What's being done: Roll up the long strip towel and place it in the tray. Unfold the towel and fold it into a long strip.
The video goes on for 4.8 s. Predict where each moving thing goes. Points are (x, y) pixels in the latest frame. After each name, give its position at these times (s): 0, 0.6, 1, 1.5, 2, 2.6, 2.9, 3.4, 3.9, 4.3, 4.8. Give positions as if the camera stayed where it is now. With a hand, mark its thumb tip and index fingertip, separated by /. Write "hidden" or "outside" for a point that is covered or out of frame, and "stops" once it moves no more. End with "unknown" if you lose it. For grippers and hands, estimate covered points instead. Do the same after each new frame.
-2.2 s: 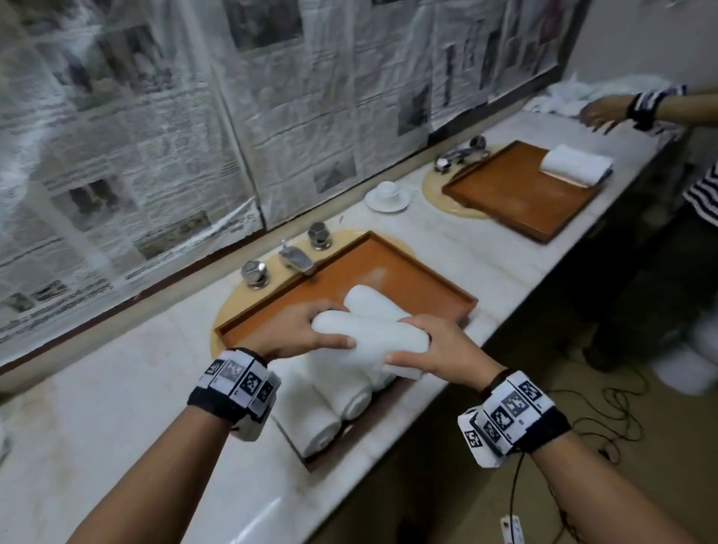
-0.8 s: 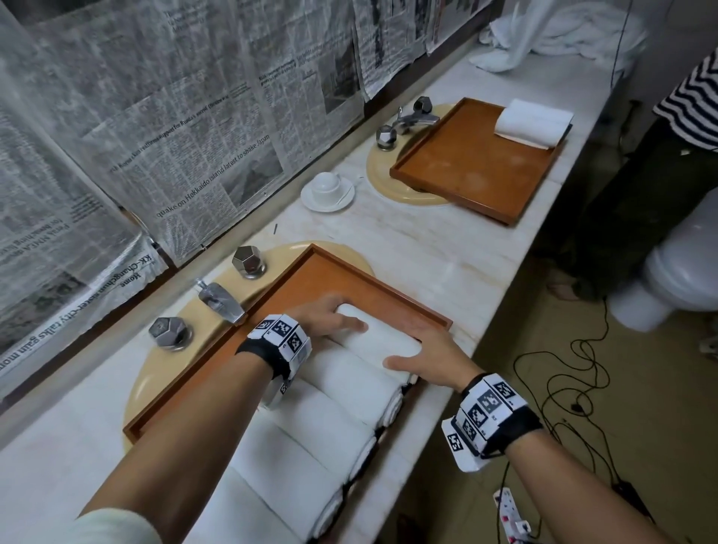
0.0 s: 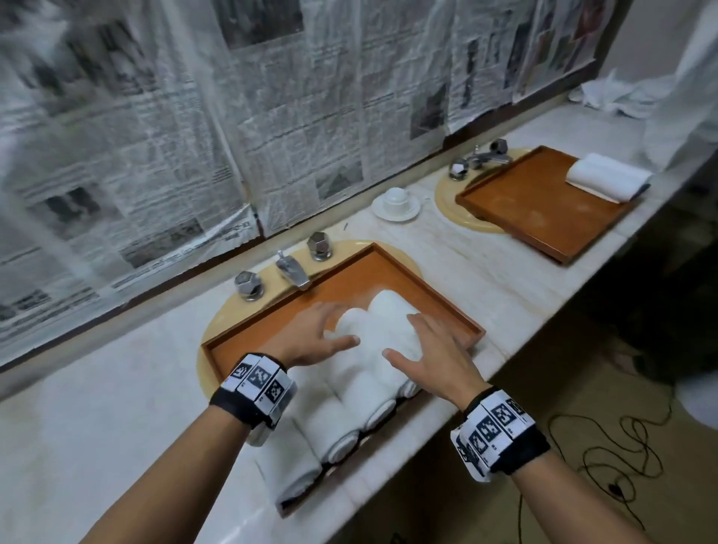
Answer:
left hand: (359, 337)/(344, 302) (95, 500)/(76, 449) outside outside outside outside outside outside outside outside outside
right hand: (387, 348)/(408, 314) (164, 460)/(195, 389) outside/(16, 497) outside outside outside outside outside outside (76, 479)/(70, 495) outside

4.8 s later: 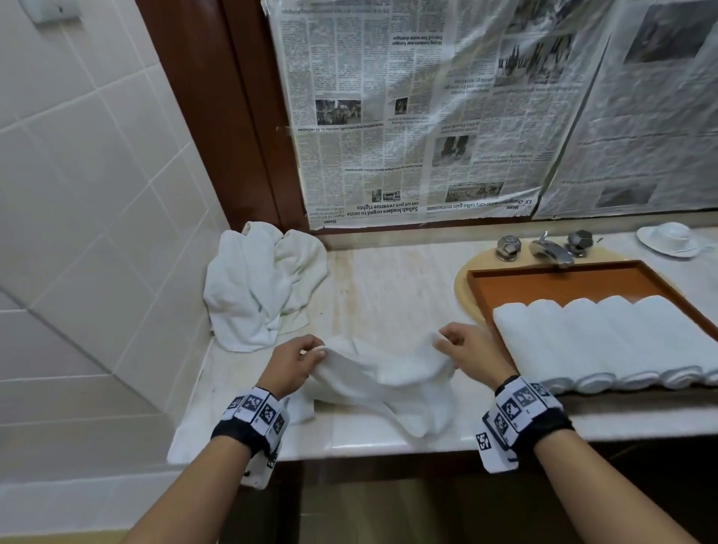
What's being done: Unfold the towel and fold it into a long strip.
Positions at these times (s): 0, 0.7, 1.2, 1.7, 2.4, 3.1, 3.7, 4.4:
white hand towel with small label: (381, 381) (404, 454) (439, 524) (429, 488) (424, 466) (419, 411) (384, 355) (392, 315)
left hand: (323, 349)/(325, 354) (339, 417)/(338, 422) (353, 419)/(349, 426) (329, 382)/(325, 386) (312, 348)/(307, 349) (312, 305)/(303, 309) (309, 276)/(306, 279) (330, 269)/(333, 272)
right hand: (435, 341)/(438, 348) (443, 403)/(470, 415) (462, 410)/(462, 420) (487, 369)/(488, 377) (499, 334)/(500, 338) (491, 292)/(490, 297) (456, 269)/(457, 269) (438, 262)/(437, 263)

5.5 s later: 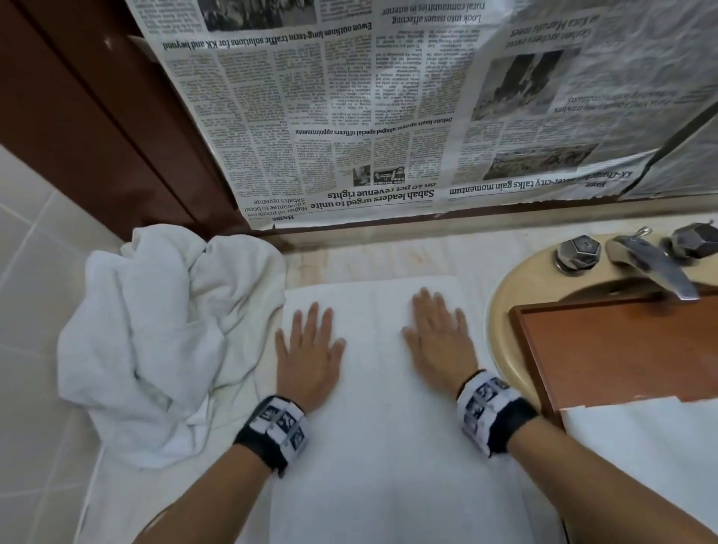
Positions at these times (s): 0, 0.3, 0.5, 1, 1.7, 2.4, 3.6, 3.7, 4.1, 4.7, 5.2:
white hand towel with small label: (387, 432) (384, 446) (388, 455) (393, 479) (402, 468) (401, 441) (362, 469) (346, 470) (339, 465) (341, 450) (343, 438)
left hand: (338, 339)/(329, 309) (333, 355)/(325, 324) (327, 371)/(314, 339) (328, 421)/(311, 379) (360, 434)/(340, 387) (465, 314)/(478, 310) (373, 302)/(379, 299) (334, 309)/(340, 305) (299, 332)/(299, 322) (289, 322)/(286, 319) (303, 317)/(295, 293)
right hand: (409, 327)/(417, 298) (405, 351)/(409, 319) (422, 361)/(432, 335) (446, 406)/(457, 370) (447, 403)/(454, 361) (487, 415)/(494, 411) (405, 400)/(411, 415) (354, 401)/(358, 413) (309, 411)/(312, 419) (333, 356)/(331, 348) (361, 315)/(368, 286)

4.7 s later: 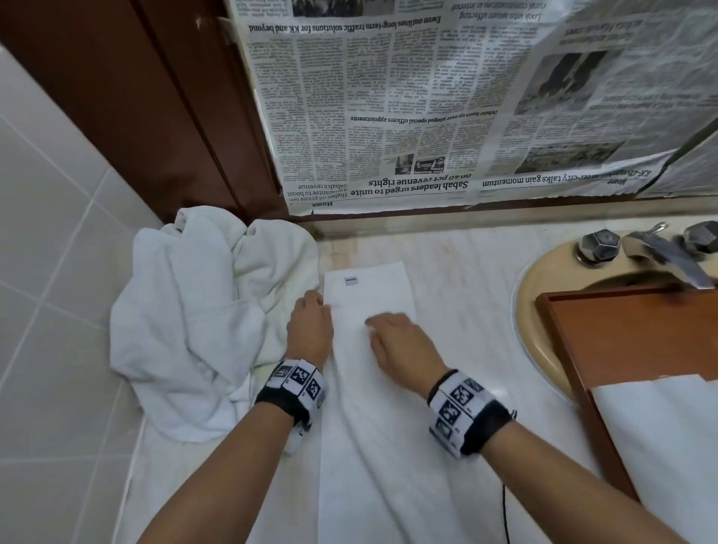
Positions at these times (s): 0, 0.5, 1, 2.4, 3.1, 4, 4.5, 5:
white hand towel with small label: (379, 426) (379, 417) (382, 422) (405, 421) (396, 416) (398, 404) (413, 405) (419, 432)
left hand: (324, 305)/(320, 303) (339, 301)/(329, 278) (347, 347)/(340, 318) (353, 353)/(366, 351) (341, 351)/(346, 348) (361, 385)/(352, 348) (370, 350)/(361, 326) (369, 433)/(381, 425)
right hand: (374, 335)/(368, 330) (394, 300)/(400, 273) (416, 366)/(413, 327) (369, 404)/(377, 410) (388, 407)/(385, 415) (431, 387)/(430, 354) (441, 342)/(438, 311) (416, 478)/(423, 463)

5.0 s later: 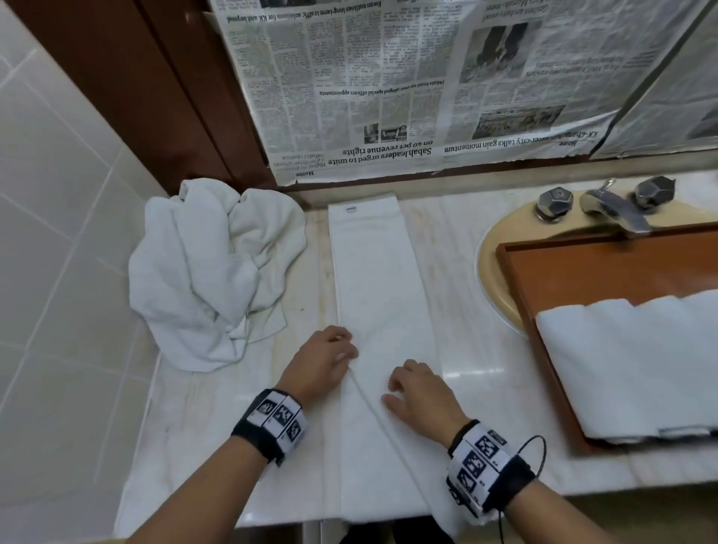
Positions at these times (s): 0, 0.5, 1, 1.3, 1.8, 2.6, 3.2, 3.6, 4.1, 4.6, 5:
white hand towel with small label: (387, 359) (381, 374) (377, 372) (376, 368) (374, 366) (390, 349) (401, 351) (400, 367) (394, 381) (396, 377) (397, 375)
left hand: (345, 361)/(356, 356) (340, 372)/(349, 369) (322, 377)/(332, 376) (332, 379)/(335, 372) (349, 368)/(350, 337) (362, 334)/(349, 306) (379, 383)/(378, 370) (368, 402)/(373, 397) (348, 415)/(358, 410) (349, 442)/(351, 414) (362, 489)/(359, 444)
right hand: (382, 392)/(390, 383) (351, 423)/(364, 421) (341, 464)/(338, 454) (322, 526)/(334, 521) (369, 372)/(370, 338) (417, 326)/(416, 298) (443, 378)/(446, 357) (447, 434)/(454, 408) (372, 507)/(376, 492) (388, 495)/(381, 476) (408, 463)/(412, 417)

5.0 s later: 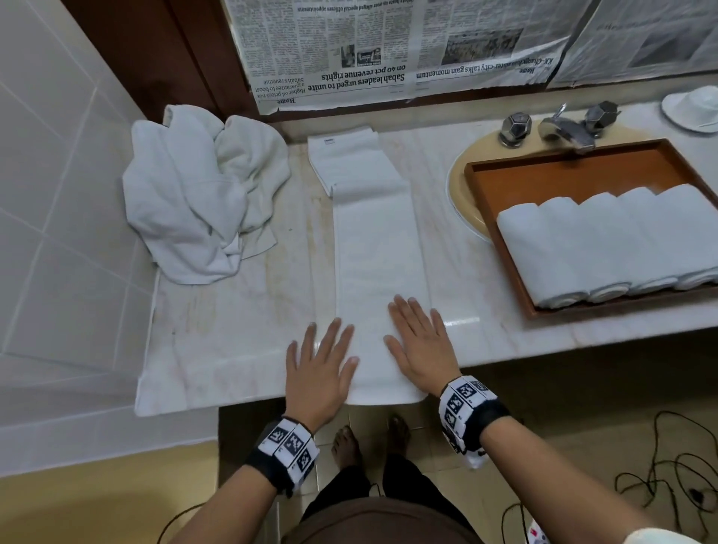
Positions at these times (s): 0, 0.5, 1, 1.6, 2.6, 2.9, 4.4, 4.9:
white hand towel with small label: (379, 269) (377, 255) (376, 243) (380, 245) (380, 244) (384, 248) stops
left hand: (353, 360)/(349, 330) (367, 328)/(361, 301) (364, 309)/(349, 281) (384, 370)/(375, 344) (370, 330)/(362, 329) (392, 360)/(381, 343) (369, 327)/(365, 324) (385, 340)/(378, 328)
right hand: (391, 338)/(393, 307) (388, 313)/(393, 283) (396, 313)/(398, 283) (424, 366)/(418, 344) (439, 355)/(425, 339) (432, 360)/(430, 351) (432, 322)/(428, 307) (432, 354)/(431, 332)

